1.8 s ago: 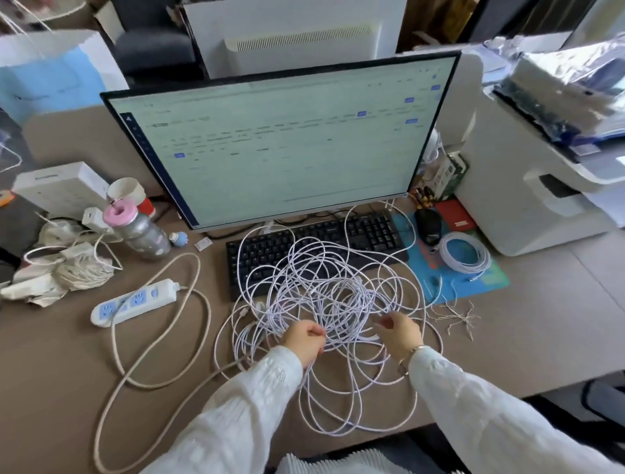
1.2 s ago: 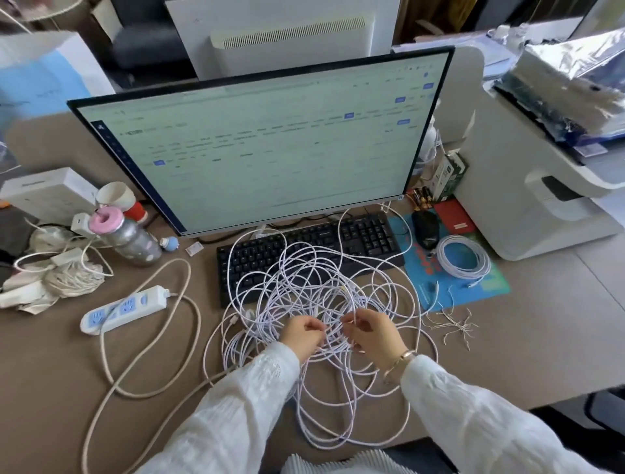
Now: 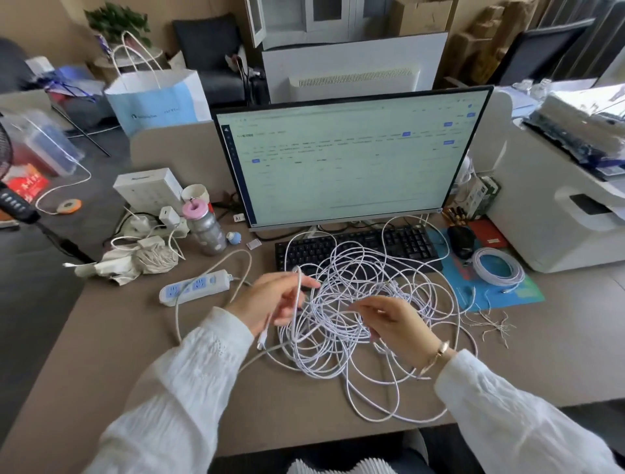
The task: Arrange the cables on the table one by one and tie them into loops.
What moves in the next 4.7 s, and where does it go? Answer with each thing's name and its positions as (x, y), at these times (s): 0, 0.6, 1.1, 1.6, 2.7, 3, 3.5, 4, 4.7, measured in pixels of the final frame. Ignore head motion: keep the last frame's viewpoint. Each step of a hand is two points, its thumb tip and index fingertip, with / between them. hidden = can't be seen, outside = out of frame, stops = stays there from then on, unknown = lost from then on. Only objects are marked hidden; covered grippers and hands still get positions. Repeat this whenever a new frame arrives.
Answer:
long white cable: (327, 313) (321, 328) (315, 310) (313, 291) (312, 305) stops
left hand: (301, 279)/(317, 287) (316, 320)/(317, 330) (288, 282)/(285, 299) (228, 242)/(232, 255) (298, 254)/(291, 279) (297, 255)/(303, 272) (297, 253)/(298, 266) (304, 260)/(309, 277) (296, 257)/(302, 277)
right hand: (359, 310)/(348, 309) (319, 331)/(319, 316) (334, 312)/(323, 332) (347, 293)/(338, 302) (310, 271)/(312, 264) (330, 265)/(330, 279) (315, 255)/(307, 274) (311, 261)/(311, 271) (321, 257)/(318, 271)

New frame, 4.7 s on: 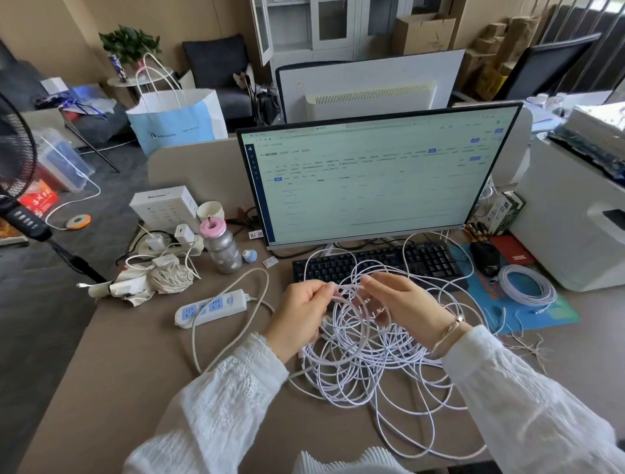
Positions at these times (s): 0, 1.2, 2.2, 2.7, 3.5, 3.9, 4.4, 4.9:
long white cable: (344, 332) (333, 301) (314, 287) (291, 273) (332, 335) (327, 331) (316, 309) (313, 303)
left hand: (330, 281)/(335, 302) (250, 233)/(246, 252) (279, 245)/(280, 270) (263, 229)/(275, 258) (314, 274)/(308, 297) (304, 272)/(292, 293) (247, 247)/(239, 267) (234, 238)/(232, 258)
right hand: (357, 282)/(352, 297) (375, 304)/(375, 327) (301, 325)/(302, 325) (285, 339)/(291, 364) (326, 288)/(336, 309) (333, 305)/(330, 305) (359, 329)/(354, 336) (353, 280)/(341, 276)

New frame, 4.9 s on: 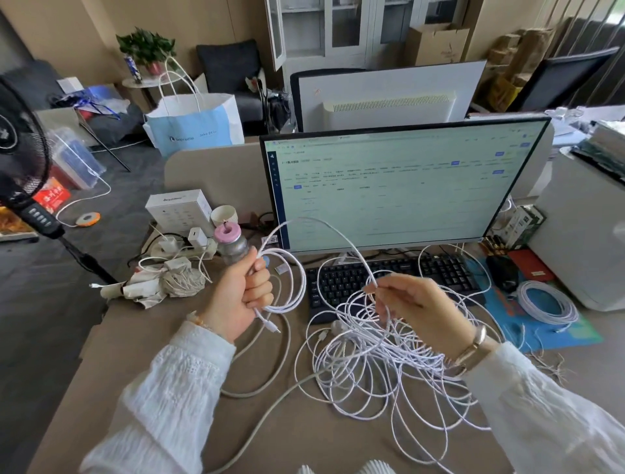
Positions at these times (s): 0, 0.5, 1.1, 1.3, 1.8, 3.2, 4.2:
long white cable: (337, 318) (326, 313) (346, 335) (349, 335) (356, 329) (355, 342) (311, 272)
left hand: (257, 247)/(255, 268) (285, 259)/(280, 281) (345, 288)/(331, 323) (331, 280)/(316, 307) (338, 282)/(328, 308) (331, 278)/(327, 301) (258, 225)/(254, 251)
right hand: (378, 295)/(365, 290) (373, 310)/(366, 310) (345, 309)/(367, 292) (360, 299)/(370, 299) (364, 281)/(361, 281) (376, 274)/(364, 301) (371, 329)/(366, 347)

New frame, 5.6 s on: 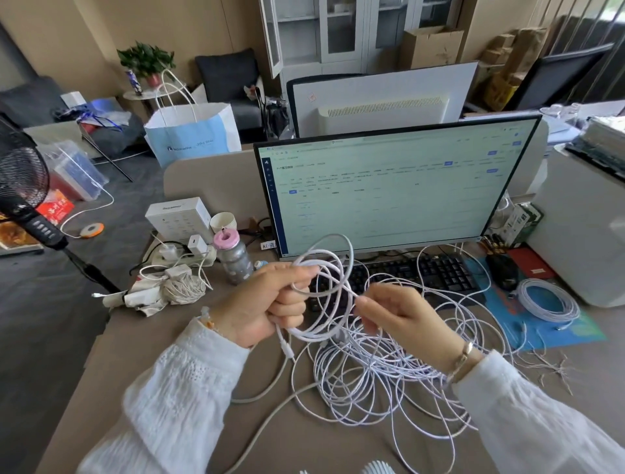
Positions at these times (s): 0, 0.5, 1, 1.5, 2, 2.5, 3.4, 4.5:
long white cable: (332, 313) (350, 335) (344, 332) (346, 342) (336, 287) (287, 260) (358, 350) (314, 286)
left hand: (317, 271)/(290, 286) (349, 305)/(325, 314) (338, 268)/(309, 292) (334, 273)/(314, 300) (297, 230)/(284, 257) (239, 218)/(235, 244) (333, 268)/(314, 302) (258, 221)/(261, 259)
right hand: (356, 304)/(357, 315) (356, 289)/(354, 306) (349, 318)/(348, 320) (365, 280)/(371, 310) (357, 295)/(332, 329) (364, 318)/(368, 339) (364, 276)/(380, 279) (379, 291)/(371, 304)

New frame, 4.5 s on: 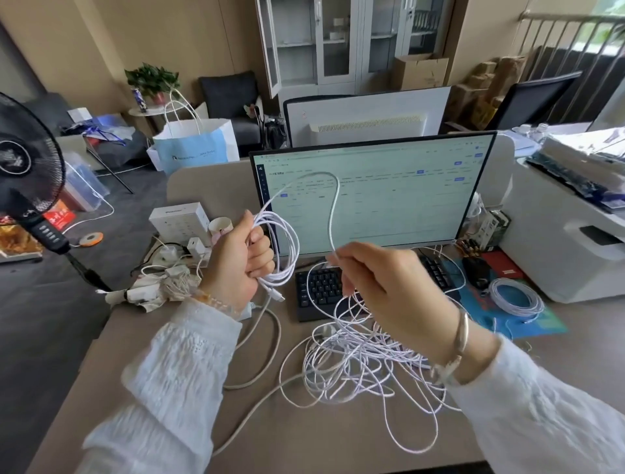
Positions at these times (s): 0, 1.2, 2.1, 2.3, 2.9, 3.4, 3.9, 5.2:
long white cable: (293, 259) (339, 327) (349, 346) (352, 351) (315, 257) (288, 267) (291, 276) (324, 332)
left hand: (250, 210)/(251, 239) (328, 254)/(307, 289) (337, 276)/(320, 308) (339, 285)/(327, 312) (267, 201)/(259, 225) (243, 226)/(241, 246) (256, 235)/(252, 258) (314, 311)/(296, 320)
right hand: (341, 256)/(337, 269) (338, 309)/(347, 262) (350, 279)/(370, 307) (351, 279)/(374, 305) (345, 358)/(343, 359) (356, 308)/(346, 296) (333, 311)/(317, 300) (345, 313)/(341, 313)

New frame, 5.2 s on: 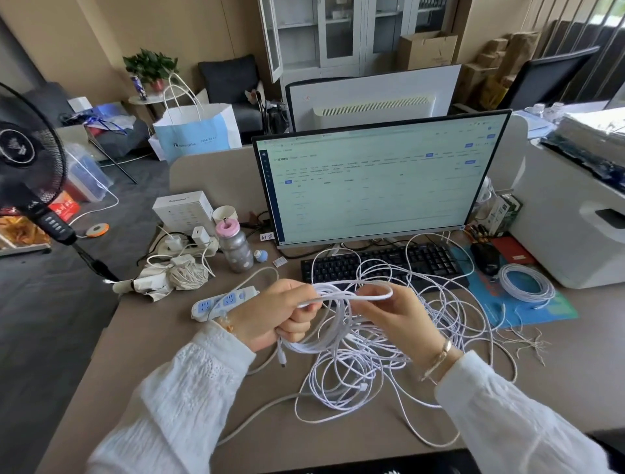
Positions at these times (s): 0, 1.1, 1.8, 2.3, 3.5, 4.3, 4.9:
long white cable: (332, 321) (304, 266) (297, 237) (343, 266) (338, 275) (342, 314) (290, 258)
left hand: (322, 299)/(304, 308) (268, 228)/(262, 247) (255, 199)/(250, 223) (316, 220)/(305, 247) (314, 230)/(306, 255) (323, 262)/(323, 292) (237, 209)/(243, 238)
right hand: (353, 301)/(349, 301) (370, 308)/(379, 317) (370, 315)/(397, 331) (354, 330)/(359, 330) (363, 304)/(361, 302) (338, 281)/(341, 295) (368, 315)/(378, 319)

